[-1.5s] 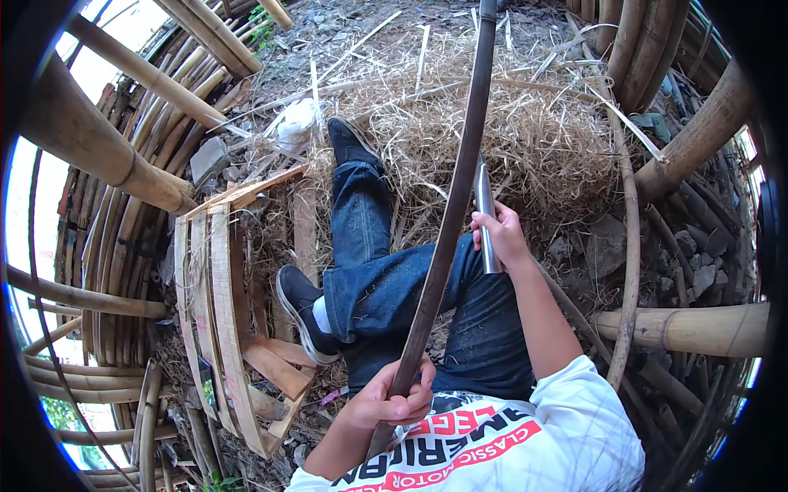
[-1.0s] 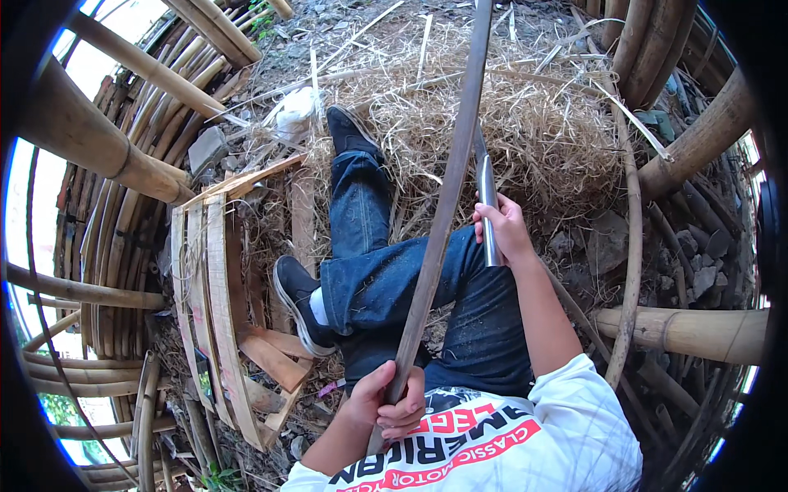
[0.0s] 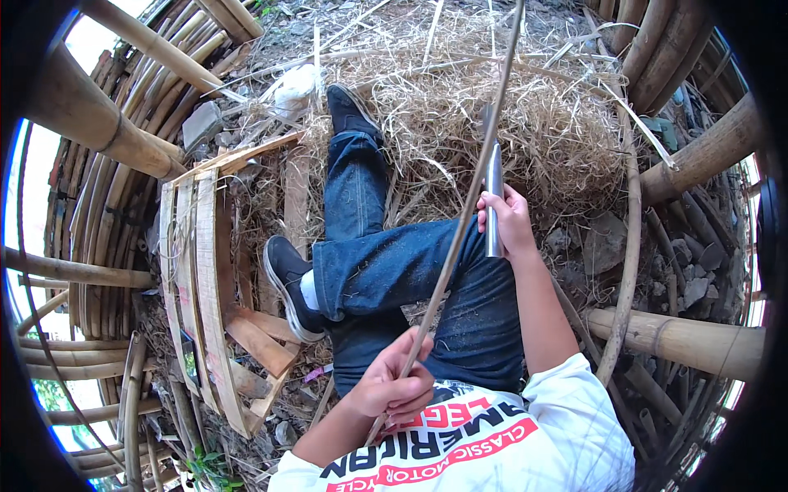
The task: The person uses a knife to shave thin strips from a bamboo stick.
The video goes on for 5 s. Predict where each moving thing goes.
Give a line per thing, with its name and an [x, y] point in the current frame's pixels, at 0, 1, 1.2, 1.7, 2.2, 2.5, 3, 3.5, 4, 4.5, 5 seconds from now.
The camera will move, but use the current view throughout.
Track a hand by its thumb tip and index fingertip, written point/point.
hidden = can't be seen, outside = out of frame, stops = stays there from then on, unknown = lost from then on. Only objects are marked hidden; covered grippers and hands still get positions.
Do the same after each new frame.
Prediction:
long flat bamboo strip: [465, 221] [476, 234] [476, 244] [458, 255] [485, 260] [508, 256] [470, 237] [467, 251] [475, 256] [485, 251] [502, 266]
metal-handled knife: [492, 180] [485, 297] [493, 290] [522, 205] [537, 182] [575, 125] [600, 140] [478, 256] [487, 266] [492, 267] [590, 138]
left hand: [409, 376]/[422, 362] [453, 380]/[418, 364] [442, 370]/[423, 365] [431, 360]/[423, 361] [466, 370]/[436, 369] [478, 379]/[444, 374] [451, 360]/[427, 363] [433, 345]/[431, 354] [465, 383]/[450, 360] [474, 400]/[458, 364] [477, 392]/[455, 378]
right hand: [482, 190]/[482, 189] [518, 302]/[530, 297] [534, 289]/[543, 280] [555, 240]/[561, 242] [579, 201]/[585, 200] [601, 163]/[605, 162] [599, 177]/[606, 183] [519, 275]/[532, 265] [529, 279]/[542, 274] [537, 265]/[543, 256] [597, 183]/[604, 185]

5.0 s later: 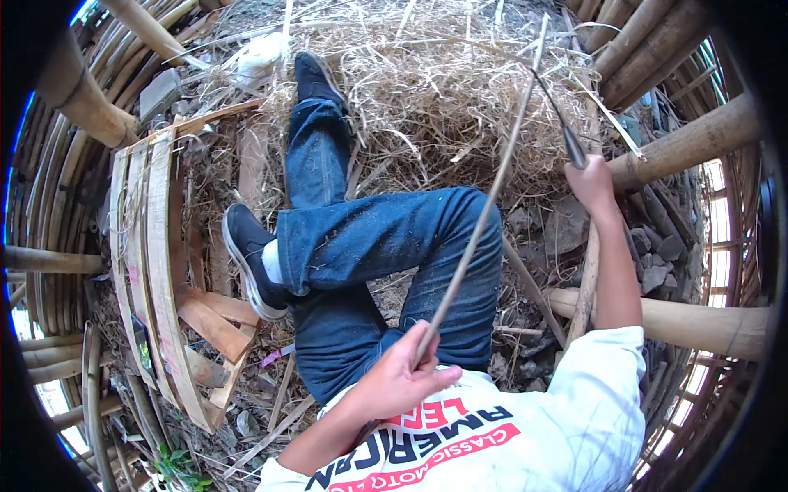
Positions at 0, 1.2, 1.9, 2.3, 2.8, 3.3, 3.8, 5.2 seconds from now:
long flat bamboo strip: [478, 234] [425, 263] [447, 251] [435, 260] [436, 241] [438, 260] [426, 250] [448, 254]
metal-handled knife: [561, 121] [448, 237] [495, 200] [479, 230] [488, 176] [486, 163] [451, 221] [516, 134]
left hand: [459, 366]/[433, 353] [410, 311]/[408, 328] [424, 331]/[407, 341] [420, 331]/[401, 335] [416, 326]/[398, 336] [422, 343]/[401, 347] [409, 325]/[395, 336] [419, 346]/[403, 348]
right hand: [566, 163]/[572, 166] [491, 256]/[497, 254] [524, 234]/[528, 232] [507, 247]/[510, 245] [508, 215]/[519, 215] [509, 204]/[515, 205] [482, 240]/[498, 232] [536, 163]/[542, 164]

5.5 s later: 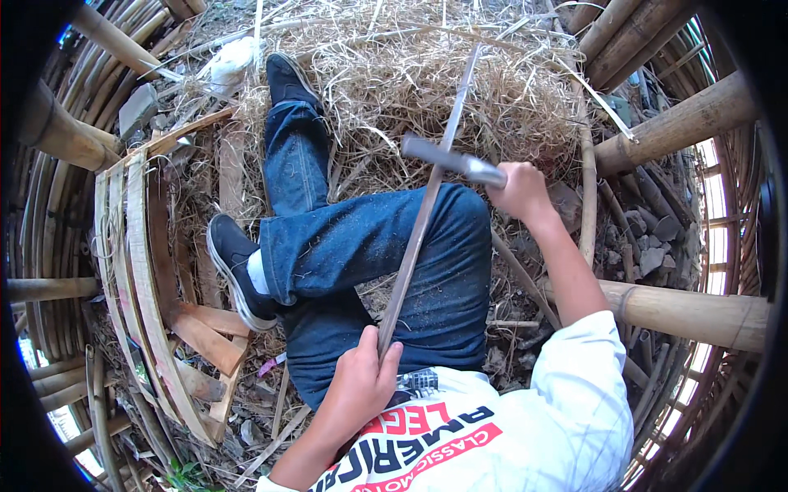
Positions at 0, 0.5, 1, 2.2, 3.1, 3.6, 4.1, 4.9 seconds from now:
long flat bamboo strip: [410, 258] [423, 251] [448, 247] [440, 256] [360, 224] [363, 180] [333, 189] [327, 188]
metal-handled knife: [456, 162] [498, 113] [520, 115] [547, 87] [468, 156] [486, 159] [489, 160] [494, 163]
left hand: [397, 347]/[381, 352] [405, 347]/[387, 356] [421, 354]/[405, 358] [372, 411]/[362, 384] [303, 339]/[327, 365] [323, 324]/[346, 370] [325, 275]/[354, 285] [322, 264]/[333, 293]
right hand: [496, 175]/[501, 175] [525, 145]/[530, 147] [531, 146]/[535, 148] [558, 118]/[566, 121] [461, 173]/[462, 185] [475, 169]/[470, 181] [477, 169]/[473, 181] [483, 173]/[478, 187]

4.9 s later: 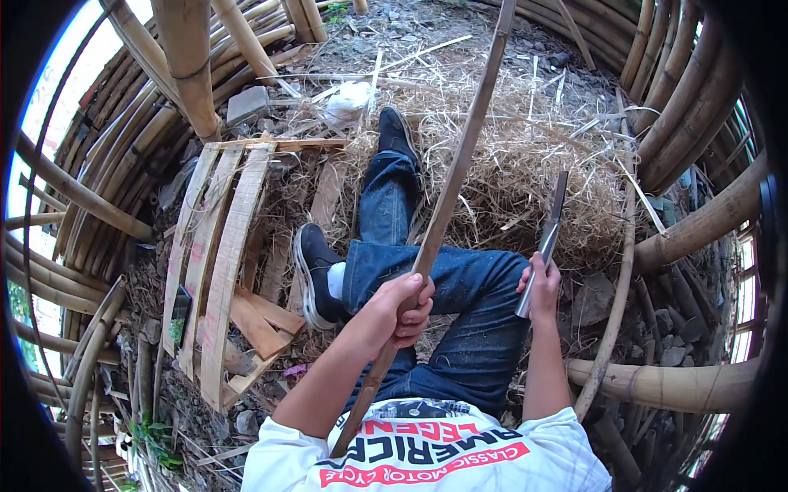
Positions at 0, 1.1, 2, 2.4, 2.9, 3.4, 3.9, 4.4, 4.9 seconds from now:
long flat bamboo strip: [440, 221] [486, 245] [485, 268] [474, 285] [484, 289] [443, 289] [433, 297] [461, 286] [493, 269]
metal-handled knife: [548, 242] [458, 293] [468, 310] [505, 266] [560, 203] [571, 229] [518, 244] [486, 281] [474, 307]
left hand: [421, 271]/[419, 296] [459, 364]/[452, 338] [442, 354]/[436, 346] [441, 349]/[436, 345] [434, 364]/[428, 365] [411, 357]/[403, 371] [415, 345]/[406, 353] [429, 365]/[413, 359] [428, 377]/[419, 366]
right hand: [538, 249]/[532, 259] [485, 316]/[497, 304] [510, 313]/[522, 301] [540, 268]/[549, 269] [576, 231]/[580, 237] [568, 253]/[571, 260] [520, 274]/[532, 280] [508, 300]/[519, 302] [517, 315]/[527, 311]

